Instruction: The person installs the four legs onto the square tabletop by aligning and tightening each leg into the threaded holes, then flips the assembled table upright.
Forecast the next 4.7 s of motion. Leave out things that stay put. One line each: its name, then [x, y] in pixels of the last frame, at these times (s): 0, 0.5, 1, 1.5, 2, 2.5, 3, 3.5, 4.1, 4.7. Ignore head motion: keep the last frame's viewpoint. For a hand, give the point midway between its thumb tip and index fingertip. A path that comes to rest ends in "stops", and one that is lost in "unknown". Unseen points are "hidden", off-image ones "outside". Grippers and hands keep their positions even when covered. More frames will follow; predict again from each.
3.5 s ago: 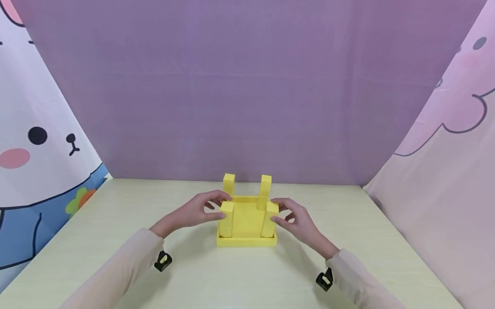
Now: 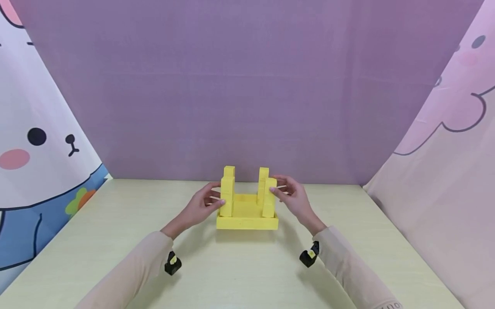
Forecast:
yellow square table leg: [227, 197] [227, 196] [227, 194] [226, 190] [227, 188] [227, 184] [228, 180] [228, 178] stops
yellow square tabletop with legs: [247, 212] [248, 212] [247, 211] [247, 211] [248, 211] [248, 208] [248, 205] [248, 203] stops
left hand: [224, 194] [223, 193] [223, 191] [222, 187] [222, 185] [222, 186] [223, 182] stops
right hand: [270, 183] [272, 190] [271, 197] [270, 194] [271, 191] [271, 188] [270, 185] [271, 189] [273, 200] [274, 200]

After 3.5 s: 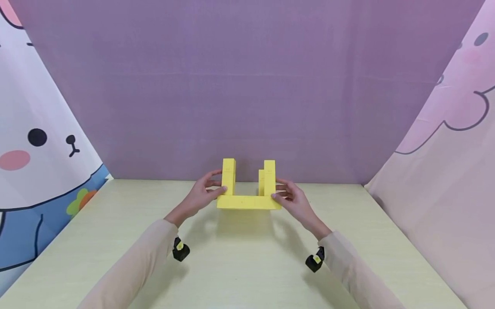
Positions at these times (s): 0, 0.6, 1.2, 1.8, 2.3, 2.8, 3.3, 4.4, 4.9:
left hand: [224, 180] [223, 178] [223, 179] [222, 191] [221, 192] [220, 190] [221, 189] [222, 187] [221, 182]
right hand: [272, 188] [274, 200] [274, 200] [273, 196] [273, 195] [273, 194] [273, 194] [274, 192] [275, 190]

